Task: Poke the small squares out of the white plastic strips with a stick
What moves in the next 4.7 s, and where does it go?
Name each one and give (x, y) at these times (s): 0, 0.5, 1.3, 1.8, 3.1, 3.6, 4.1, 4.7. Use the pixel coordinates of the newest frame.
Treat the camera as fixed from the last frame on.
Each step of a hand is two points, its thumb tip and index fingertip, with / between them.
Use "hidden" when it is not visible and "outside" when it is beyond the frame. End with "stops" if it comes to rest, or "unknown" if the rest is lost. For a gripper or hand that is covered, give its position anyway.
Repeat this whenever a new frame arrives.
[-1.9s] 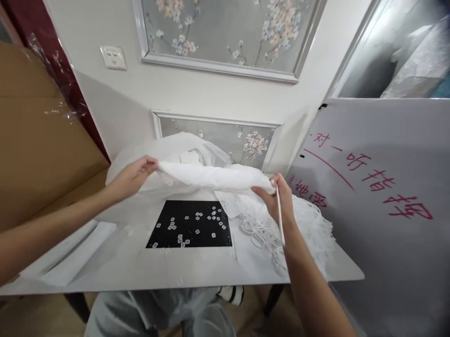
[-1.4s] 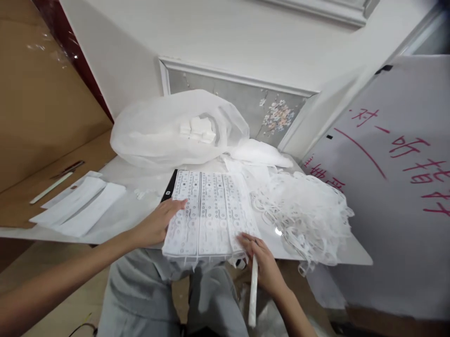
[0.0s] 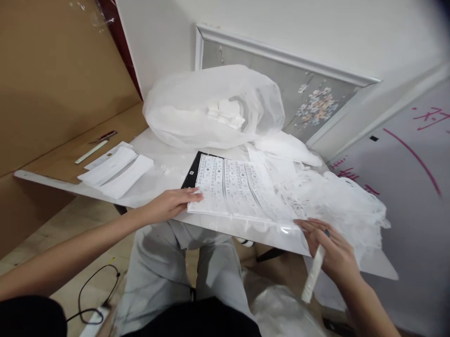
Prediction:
stack of white die-cut plastic strips: (236, 192) (241, 212) (225, 199) (221, 196) (220, 197) (221, 197) (224, 201) (223, 201)
white poking stick: (314, 270) (328, 260) (226, 164) (224, 164) (222, 178) (234, 161) (236, 166) (233, 171)
left hand: (187, 203)/(203, 199) (199, 213)/(208, 203) (203, 167)/(203, 162) (202, 166)/(203, 161) (202, 165)/(203, 159) (201, 166)/(205, 161) (212, 166)/(210, 168) (212, 165)/(212, 168)
right hand: (307, 235)/(297, 233) (296, 225)/(294, 228) (208, 165)/(208, 164) (209, 165)/(208, 166) (211, 167)/(206, 167) (216, 159)/(216, 159) (221, 166)/(220, 165) (219, 169)/(216, 167)

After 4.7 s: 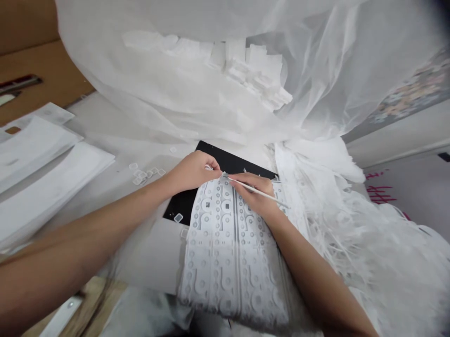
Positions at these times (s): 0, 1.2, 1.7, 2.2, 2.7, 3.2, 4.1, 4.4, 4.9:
white poking stick: (257, 192) (276, 193) (251, 219) (250, 221) (243, 252) (255, 232) (269, 225) (270, 232) (270, 230)
left hand: (221, 173)/(219, 176) (219, 180)/(216, 168) (207, 200)/(215, 159) (206, 198)/(215, 159) (209, 194)/(217, 161) (211, 208)/(218, 157) (204, 208)/(216, 155) stops
right hand: (233, 182)/(229, 177) (240, 179)/(238, 173) (219, 211)/(213, 207) (217, 214)/(211, 209) (217, 217)/(209, 214) (230, 200)/(226, 195) (239, 214)/(234, 210) stops

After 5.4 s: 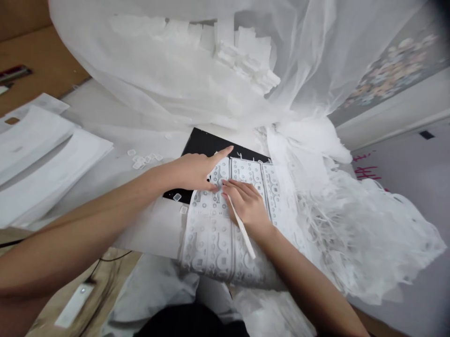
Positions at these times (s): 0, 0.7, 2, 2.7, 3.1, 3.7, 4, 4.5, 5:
white poking stick: (240, 225) (278, 182) (272, 182) (229, 207) (231, 209) (226, 234) (215, 246) (232, 207) (257, 210)
left hand: (218, 190)/(224, 145) (215, 142)/(209, 139) unknown
right hand: (226, 194)/(220, 189) (264, 165)/(258, 159) (265, 169)/(261, 158) (213, 215)/(206, 211) (211, 218)/(205, 213) (209, 225)/(200, 221) (208, 223)/(200, 225) (222, 202)/(211, 196) (233, 217)/(224, 212)

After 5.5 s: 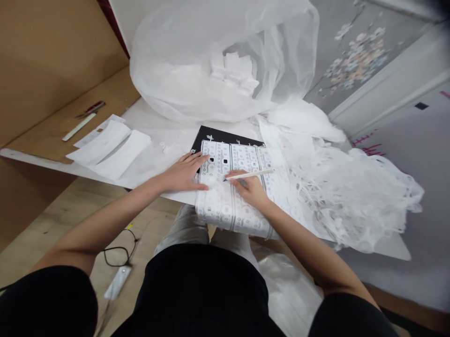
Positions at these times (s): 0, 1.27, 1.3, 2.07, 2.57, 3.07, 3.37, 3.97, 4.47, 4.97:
white poking stick: (248, 174) (235, 196) (235, 197) (272, 148) (261, 152) (270, 146) (265, 148) (267, 151) (262, 158) (263, 157)
left hand: (209, 188)/(211, 154) (208, 193)/(212, 159) (208, 193)/(212, 159) (208, 195)/(211, 163) (228, 179)/(223, 179) (224, 178)/(221, 179) (224, 179)/(220, 179) (225, 181)/(223, 182) (218, 178)/(223, 180) (222, 180)/(223, 184)
right hand: (231, 179)/(226, 177) (230, 184)/(223, 181) (230, 183)/(223, 181) (254, 149)/(250, 153) (244, 150)/(240, 158) (252, 146)/(249, 157) (252, 149)/(250, 159) (249, 156)/(252, 161) (243, 160)/(245, 164) (243, 161)/(245, 164)

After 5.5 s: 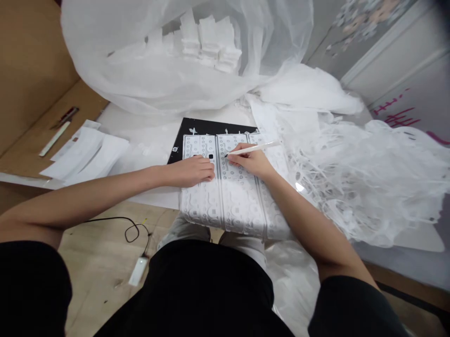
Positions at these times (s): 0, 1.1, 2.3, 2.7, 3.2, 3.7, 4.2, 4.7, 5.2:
white poking stick: (252, 148) (252, 149) (252, 126) (249, 127) (247, 129) (242, 150) (267, 126) (259, 129) (253, 141)
left hand: (211, 178)/(210, 182) (209, 178)/(209, 182) (221, 127)/(222, 128) (221, 134)/(222, 137) (220, 134)/(221, 138) (221, 132)/(221, 135) stops
right hand: (228, 156)/(233, 158) (228, 155)/(233, 157) (232, 128)/(233, 131) (229, 133)/(229, 134) (228, 134)/(228, 135) (231, 140)/(225, 141) (245, 131)/(245, 133) (242, 133)/(241, 135) (242, 134)/(239, 138)

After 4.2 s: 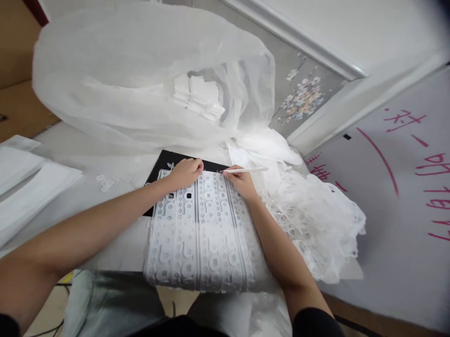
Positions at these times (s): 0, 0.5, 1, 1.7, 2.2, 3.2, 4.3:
white poking stick: (244, 170) (237, 171) (231, 182) (233, 192) (235, 198) (242, 186) (236, 211)
left hand: (201, 168)/(200, 171) (201, 168)/(200, 171) (202, 168)/(200, 171) (207, 182)/(209, 170) (206, 183)/(209, 173) (212, 201)/(218, 174) (216, 216)/(225, 186)
right hand: (225, 172)/(224, 173) (222, 174)/(221, 174) (222, 174)/(218, 176) (213, 196)/(212, 196) (213, 200)/(211, 199) (230, 189)/(228, 190) (231, 195)/(224, 194)

